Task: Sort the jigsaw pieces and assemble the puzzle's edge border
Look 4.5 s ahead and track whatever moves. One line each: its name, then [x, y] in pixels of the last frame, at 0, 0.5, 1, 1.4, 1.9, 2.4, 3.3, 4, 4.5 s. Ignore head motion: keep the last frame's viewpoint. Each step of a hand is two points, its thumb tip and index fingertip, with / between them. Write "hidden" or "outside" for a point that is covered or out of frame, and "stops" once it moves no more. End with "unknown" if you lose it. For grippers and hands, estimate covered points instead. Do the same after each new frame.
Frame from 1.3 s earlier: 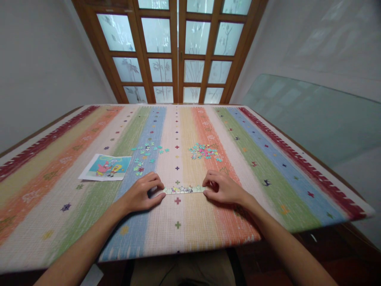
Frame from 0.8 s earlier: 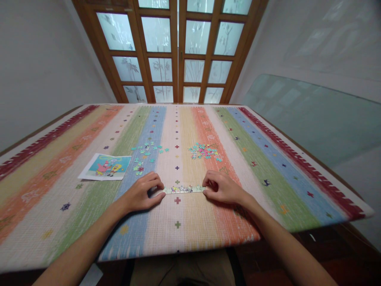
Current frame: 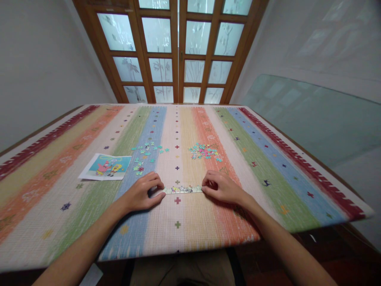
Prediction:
left hand: [163, 192]/[161, 193] [163, 192]/[161, 193] [162, 192]/[161, 193] [162, 192]/[161, 193] [162, 192]/[161, 191] [138, 167]/[136, 165] [138, 154]/[139, 154] [132, 149]/[136, 147] [132, 151]/[136, 148]
right hand: [205, 188]/[206, 190] [204, 187]/[206, 189] [207, 191]/[206, 189] [206, 191]/[206, 190] [205, 190]/[205, 189] [204, 180]/[208, 188] [207, 164]/[214, 171] [209, 160]/[214, 170] [211, 158]/[216, 169]

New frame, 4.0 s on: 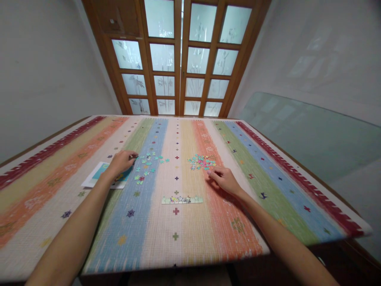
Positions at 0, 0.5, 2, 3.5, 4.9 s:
left hand: [134, 158]/[138, 156] [134, 160]/[138, 157] [162, 157]/[159, 158] [199, 182]/[199, 180] [163, 182]/[165, 185]
right hand: [207, 171]/[212, 181] [209, 169]/[214, 180] [209, 171]/[215, 182] [200, 182]/[200, 182] [202, 182]/[200, 181]

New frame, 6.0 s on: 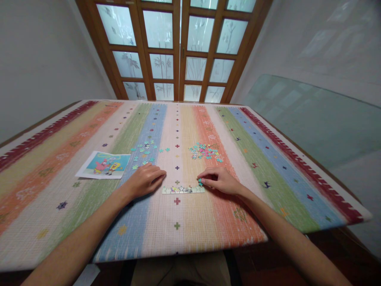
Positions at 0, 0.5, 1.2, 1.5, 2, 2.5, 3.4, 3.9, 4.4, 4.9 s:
left hand: [163, 176]/[165, 179] [163, 177]/[165, 180] [163, 177]/[164, 180] [163, 177]/[164, 180] [165, 177]/[165, 181] [166, 178]/[166, 182] [175, 193]/[167, 189] [174, 193]/[168, 190] stops
right hand: [201, 182]/[197, 182] [202, 183]/[198, 183] [204, 183]/[200, 184] [203, 183]/[199, 183] [202, 184]/[198, 182] [201, 186]/[198, 184] [202, 189]/[198, 185] [203, 193]/[198, 185] stops

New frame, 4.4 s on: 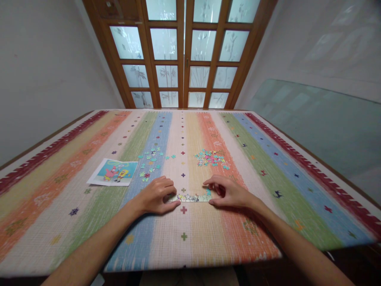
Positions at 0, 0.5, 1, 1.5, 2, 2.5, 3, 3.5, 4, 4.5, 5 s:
left hand: [180, 201]/[174, 200] [180, 201]/[174, 201] [180, 198]/[173, 200] [155, 169]/[156, 166] [134, 166]/[142, 160] [138, 167]/[144, 161] [140, 167]/[144, 163] [142, 168]/[145, 163] [140, 167]/[145, 162] [141, 167]/[145, 163] [134, 161]/[135, 158]
right hand: [211, 201]/[204, 189] [212, 201]/[204, 188] [209, 198]/[205, 189] [211, 184]/[210, 186] [213, 183]/[211, 186] [214, 182]/[212, 185] [215, 182]/[212, 185] [214, 182]/[212, 185] [214, 182]/[213, 185] [215, 182]/[213, 185] [213, 181]/[215, 187]

